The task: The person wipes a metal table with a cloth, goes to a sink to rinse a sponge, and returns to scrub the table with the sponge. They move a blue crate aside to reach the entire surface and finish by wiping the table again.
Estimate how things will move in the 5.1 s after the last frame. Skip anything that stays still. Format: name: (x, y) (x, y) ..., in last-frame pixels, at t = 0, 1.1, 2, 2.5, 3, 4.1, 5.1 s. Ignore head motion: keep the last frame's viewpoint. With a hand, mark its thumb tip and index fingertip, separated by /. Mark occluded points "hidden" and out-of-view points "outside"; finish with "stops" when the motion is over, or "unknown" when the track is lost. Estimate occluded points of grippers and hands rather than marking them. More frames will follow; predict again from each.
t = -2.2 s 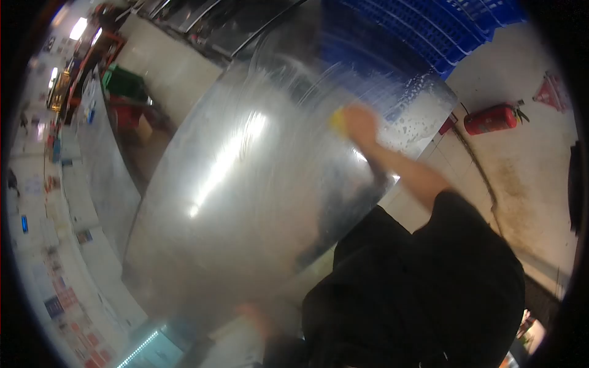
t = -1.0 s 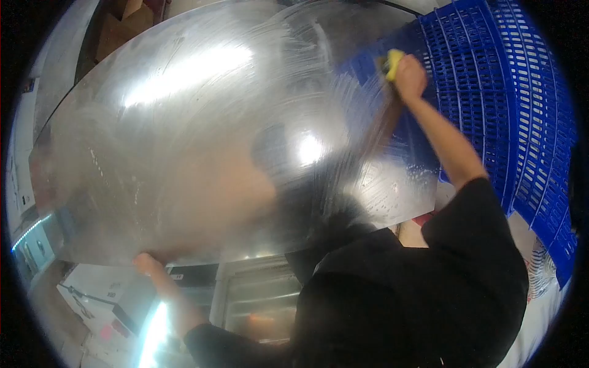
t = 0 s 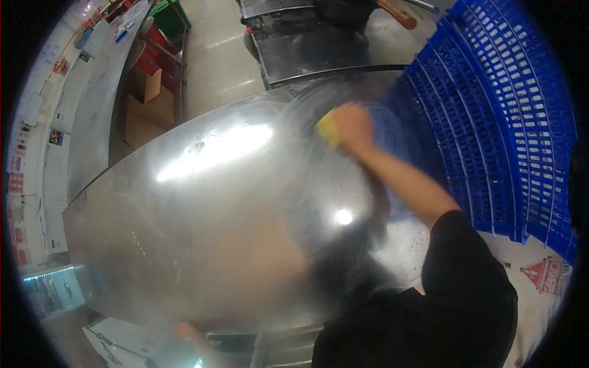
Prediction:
yellow sponge: (329, 128) (315, 222) (239, 287) (283, 320) (237, 193) (204, 133) (218, 116)
left hand: (173, 326)/(180, 324) (180, 322)/(176, 323) (178, 314)/(179, 317) (175, 325)/(182, 328) (152, 321)/(150, 326) (130, 318)/(137, 316) (129, 308)/(134, 309)
right hand: (340, 124)/(344, 124) (324, 211)/(326, 205) (238, 279)/(246, 275) (286, 314)/(292, 311) (235, 195)/(242, 195) (196, 133)/(204, 134) (237, 109)/(245, 107)

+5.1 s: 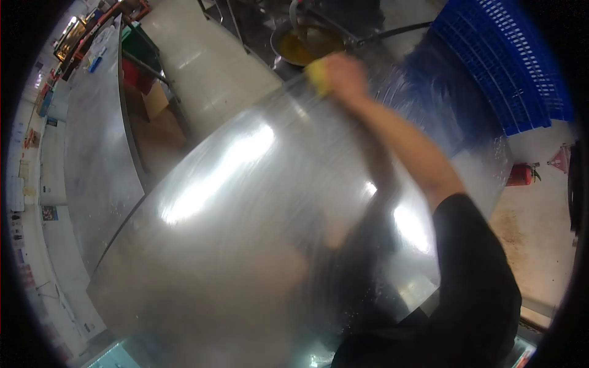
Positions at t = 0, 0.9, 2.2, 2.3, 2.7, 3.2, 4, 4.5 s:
yellow sponge: (318, 75) (384, 74) (275, 365) (336, 324) (292, 365) (440, 264) (365, 338) (210, 335)
left hand: outside outside outside outside outside outside/(239, 367) outside outside
right hand: (351, 61)/(352, 60) (383, 71)/(386, 69) (286, 357)/(288, 355) (345, 324)/(347, 319) (311, 352)/(313, 349) (445, 264)/(446, 261) (369, 338)/(374, 334) (209, 337)/(218, 336)

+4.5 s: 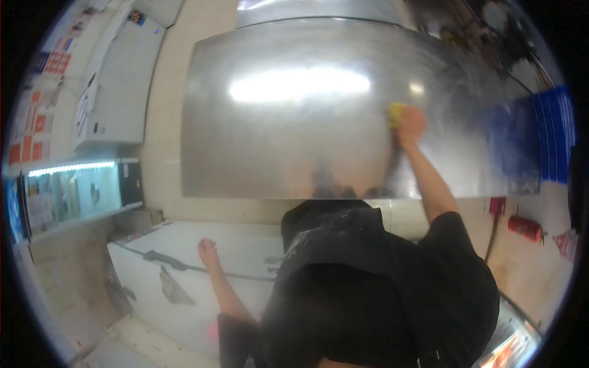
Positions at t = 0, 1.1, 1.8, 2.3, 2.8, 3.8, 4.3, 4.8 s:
yellow sponge: (396, 115) (207, 155) (206, 59) (224, 27) (235, 16) (373, 6) (369, 8) outside
left hand: (209, 241)/(207, 239) (138, 181)/(139, 182) (143, 127)/(145, 125) (173, 51)/(172, 55) outside outside stops
right hand: (397, 115)/(398, 121) (208, 151)/(213, 152) (204, 56)/(212, 57) (227, 21)/(230, 28) (240, 12)/(241, 18) (372, 6)/(374, 10) (363, 7)/(365, 11) outside/(346, 2)

